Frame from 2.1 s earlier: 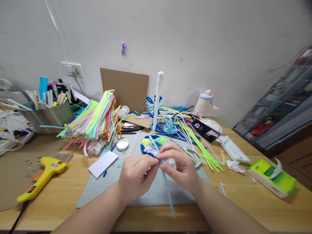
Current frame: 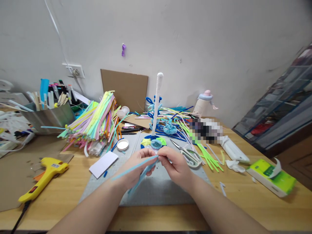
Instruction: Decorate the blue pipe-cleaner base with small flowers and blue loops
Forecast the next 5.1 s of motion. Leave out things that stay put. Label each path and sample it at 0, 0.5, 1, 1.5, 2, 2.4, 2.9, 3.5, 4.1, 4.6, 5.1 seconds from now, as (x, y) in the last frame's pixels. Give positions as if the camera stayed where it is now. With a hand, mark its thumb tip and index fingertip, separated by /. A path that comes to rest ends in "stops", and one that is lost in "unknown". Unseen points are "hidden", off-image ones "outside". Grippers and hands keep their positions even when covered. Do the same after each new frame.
bunch of light blue pipe cleaners: (142, 169) (139, 174) (156, 154) (158, 158) (148, 175) (151, 181) (147, 176) (146, 170) (148, 170) stops
left hand: (159, 156)/(158, 159) (159, 155)/(159, 162) (157, 158)/(161, 163) (158, 162)/(159, 168) (161, 158)/(164, 165) (162, 160)/(165, 164) (161, 155)/(160, 160) (158, 155)/(156, 159) (160, 157)/(156, 162) (160, 155)/(158, 159) (160, 155)/(158, 161)
right hand: (160, 159)/(156, 160) (161, 156)/(156, 156) (160, 156)/(158, 160) (159, 156)/(163, 161) (161, 151)/(164, 156) (161, 152)/(163, 156) (159, 152)/(161, 155) (161, 153)/(158, 152) (158, 155)/(156, 154) stops

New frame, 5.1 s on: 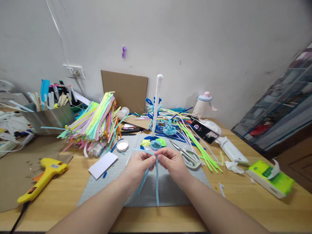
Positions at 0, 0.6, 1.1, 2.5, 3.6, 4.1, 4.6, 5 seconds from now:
bunch of light blue pipe cleaners: (149, 170) (148, 172) (146, 174) (150, 156) (157, 173) (153, 172) (155, 176) (155, 177)
left hand: (159, 156)/(158, 161) (161, 157)/(163, 161) (161, 158)/(161, 164) (157, 158)/(158, 158) (153, 148)/(150, 151) (152, 148)/(149, 150) (154, 153)/(154, 154) (154, 152)/(154, 153)
right hand: (158, 155)/(156, 155) (162, 150)/(160, 149) (163, 152)/(160, 152) (157, 153)/(157, 151) (155, 157)/(157, 162) (151, 163)/(153, 160) (156, 155)/(155, 159) (155, 159)/(151, 158)

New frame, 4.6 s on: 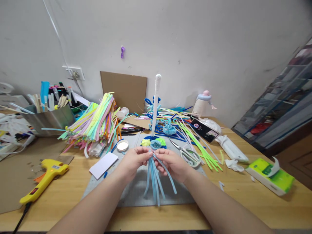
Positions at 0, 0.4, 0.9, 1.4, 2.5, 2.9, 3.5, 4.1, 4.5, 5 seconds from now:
bunch of light blue pipe cleaners: (155, 175) (155, 176) (156, 175) (154, 174) (155, 168) stops

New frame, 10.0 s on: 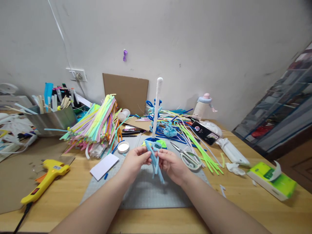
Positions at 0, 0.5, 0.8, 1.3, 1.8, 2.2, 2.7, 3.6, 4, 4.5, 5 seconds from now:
bunch of light blue pipe cleaners: (155, 161) (152, 161) (152, 164) (153, 164) (152, 165) (153, 164) (151, 162) (152, 165) stops
left hand: (154, 153)/(155, 152) (153, 151)/(154, 153) (154, 151)/(155, 153) (154, 152)/(155, 154) (157, 154)/(155, 158) (153, 150)/(153, 151) (151, 149)/(149, 151) (154, 151)/(152, 155) stops
right hand: (158, 154)/(156, 156) (156, 155)/(154, 158) (155, 156)/(152, 160) (156, 156)/(154, 160) (155, 157)/(152, 160) (155, 157)/(152, 160) (155, 157)/(152, 161) (155, 160)/(154, 165) stops

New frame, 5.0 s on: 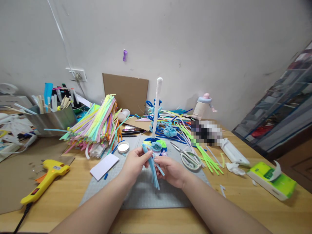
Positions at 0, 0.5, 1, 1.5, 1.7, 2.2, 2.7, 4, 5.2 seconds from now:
bunch of light blue pipe cleaners: (152, 166) (154, 162) (153, 162) (151, 160) (151, 160) (151, 161) (151, 160) (160, 157) (154, 173)
left hand: (155, 152)/(153, 156) (156, 153)/(157, 155) (156, 154)/(157, 157) (154, 153)/(154, 157) (153, 151)/(154, 155) (153, 151)/(154, 154) (153, 152)/(154, 154) (147, 143)/(149, 141) (154, 152)/(153, 154)
right hand: (155, 160)/(154, 166) (157, 155)/(155, 157) (155, 157)/(151, 160) (154, 159)/(151, 162) (154, 159)/(153, 160) (154, 163)/(152, 161) (155, 162)/(154, 158) (157, 157)/(156, 162) (155, 159)/(154, 161)

